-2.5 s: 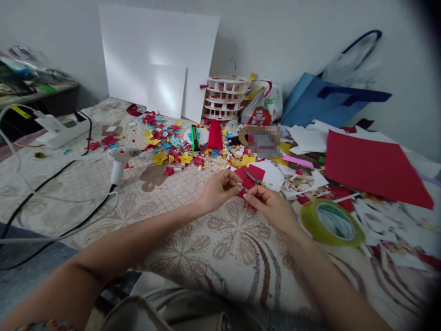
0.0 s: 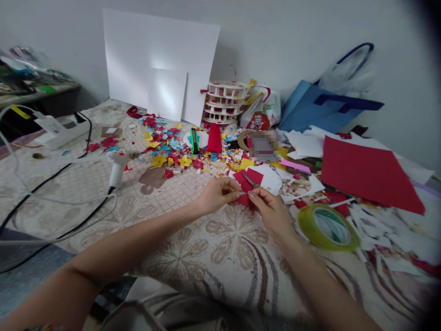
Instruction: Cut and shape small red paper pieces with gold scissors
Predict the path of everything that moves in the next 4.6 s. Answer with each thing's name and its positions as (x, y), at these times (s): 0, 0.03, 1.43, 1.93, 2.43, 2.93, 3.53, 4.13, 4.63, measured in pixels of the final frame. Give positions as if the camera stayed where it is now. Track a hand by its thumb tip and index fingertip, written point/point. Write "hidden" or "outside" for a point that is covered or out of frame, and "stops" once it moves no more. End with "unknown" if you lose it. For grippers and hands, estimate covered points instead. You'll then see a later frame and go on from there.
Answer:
right hand: (250, 194)/(249, 201) (250, 194)/(249, 201) (247, 200)/(246, 196) (249, 200)/(247, 199) (247, 196)/(246, 197) (246, 199)/(246, 196) (249, 200)/(245, 197) (247, 201)/(244, 199) (251, 200)/(240, 197)

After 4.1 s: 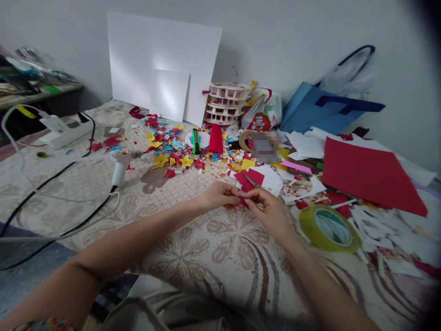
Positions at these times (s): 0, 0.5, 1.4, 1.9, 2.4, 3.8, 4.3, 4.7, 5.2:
left hand: (244, 203)/(243, 201) (244, 194)/(243, 196) (245, 192)/(242, 198) (244, 193)/(242, 197) (243, 196)/(242, 191) (244, 198)/(244, 189) (243, 200)/(240, 191) (243, 188)/(240, 188) (244, 197)/(239, 198)
right hand: (248, 201)/(245, 199) (252, 200)/(241, 197) (249, 199)/(246, 197) (248, 203)/(239, 203) (249, 200)/(243, 198) (246, 197)/(247, 206) (242, 202)/(242, 203) (247, 198)/(247, 197) (250, 197)/(250, 192)

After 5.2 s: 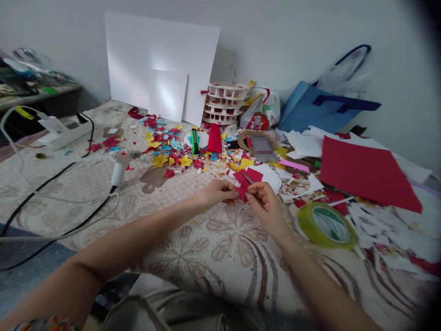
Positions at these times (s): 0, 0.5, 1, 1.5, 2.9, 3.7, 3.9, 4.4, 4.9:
right hand: (249, 195)/(249, 190) (252, 197)/(243, 194) (247, 195)/(246, 195) (246, 193)/(247, 195) (244, 195)/(247, 202) (246, 193)/(248, 200) (247, 192)/(248, 200) (247, 197)/(246, 189) (248, 193)/(248, 195)

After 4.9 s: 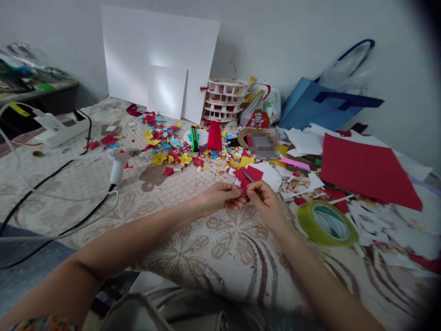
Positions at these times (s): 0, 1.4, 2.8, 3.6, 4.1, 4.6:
left hand: (246, 192)/(242, 198) (251, 201)/(245, 201) (248, 201)/(243, 202) (247, 201)/(243, 201) (243, 200)/(244, 201) (247, 198)/(241, 199)

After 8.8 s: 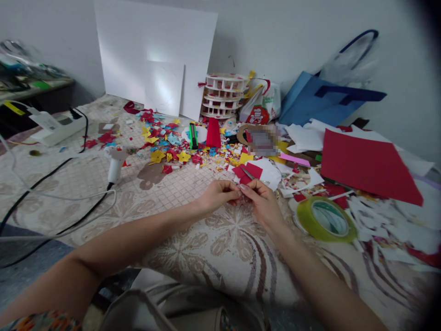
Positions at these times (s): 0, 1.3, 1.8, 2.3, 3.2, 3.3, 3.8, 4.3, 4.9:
gold scissors: (252, 177) (252, 177) (252, 177) (252, 177) (260, 178) (264, 176) (256, 182) (262, 179) (246, 197)
left hand: (244, 195)/(241, 197) (245, 188)/(237, 194) (246, 189)/(238, 196) (246, 193)/(237, 195) (241, 185)/(235, 186) (242, 185)/(236, 186) (249, 196)/(243, 197) (239, 178)/(235, 181) (241, 181)/(238, 183)
right hand: (243, 186)/(247, 193) (247, 186)/(243, 195) (242, 191)/(244, 198) (250, 185)/(250, 192) (265, 184)/(267, 183) (263, 183)/(265, 180) (245, 191)/(247, 190) (269, 184)/(251, 193) (244, 204)/(250, 213)

